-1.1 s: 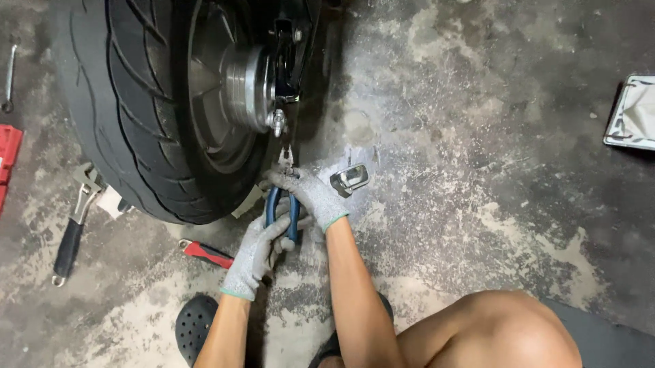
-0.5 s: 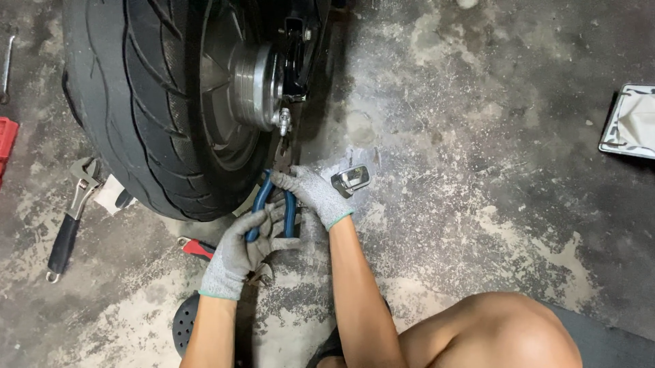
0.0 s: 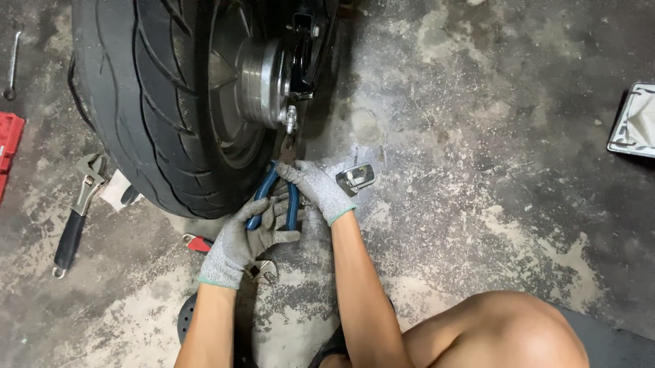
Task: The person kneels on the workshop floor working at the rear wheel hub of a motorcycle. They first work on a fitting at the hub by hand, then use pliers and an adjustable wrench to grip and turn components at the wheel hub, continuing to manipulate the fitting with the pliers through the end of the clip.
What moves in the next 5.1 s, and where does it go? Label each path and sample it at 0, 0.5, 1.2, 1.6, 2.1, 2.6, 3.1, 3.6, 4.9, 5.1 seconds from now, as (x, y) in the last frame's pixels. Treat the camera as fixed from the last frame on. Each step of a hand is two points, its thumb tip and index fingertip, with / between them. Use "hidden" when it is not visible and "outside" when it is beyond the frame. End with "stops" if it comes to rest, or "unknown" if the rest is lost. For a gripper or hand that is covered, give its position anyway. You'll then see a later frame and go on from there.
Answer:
blue-handled pliers: (283, 182) (285, 184) (289, 188) (287, 186) (283, 185) (280, 192) (270, 189) (258, 209) (281, 192) (274, 192)
left hand: (264, 203)/(281, 194) (296, 208)/(296, 218) (263, 211)/(276, 222) (271, 210)/(300, 211) (302, 212)/(266, 206) (259, 210)/(298, 219) (288, 224)/(280, 212) (235, 278)/(206, 266) (244, 235)/(266, 241) (264, 244)/(272, 242)
right hand: (277, 168)/(288, 170) (274, 160)/(279, 161) (277, 164)/(272, 161) (278, 164)/(269, 162) (269, 160)/(265, 163) (269, 167)/(264, 165) (268, 165)/(270, 165) (283, 158)/(270, 165) (278, 154)/(272, 152) (277, 160)/(268, 159)

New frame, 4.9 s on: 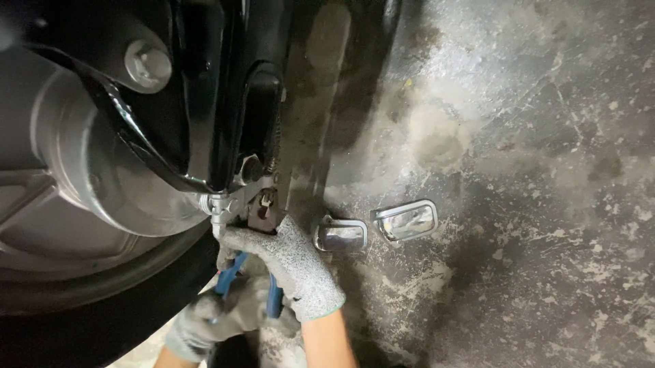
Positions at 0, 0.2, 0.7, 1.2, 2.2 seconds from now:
blue-handled pliers: (258, 251) (247, 253) (260, 247) (261, 245) (255, 239)
left hand: (215, 300)/(257, 286) (231, 321)/(260, 295) (286, 297)/(219, 271) (238, 315)/(268, 306) (247, 297)/(254, 277)
right hand: (222, 237)/(224, 221) (228, 237)/(229, 219) (221, 229)/(224, 215) (229, 234)/(226, 223) (223, 216)/(222, 207)

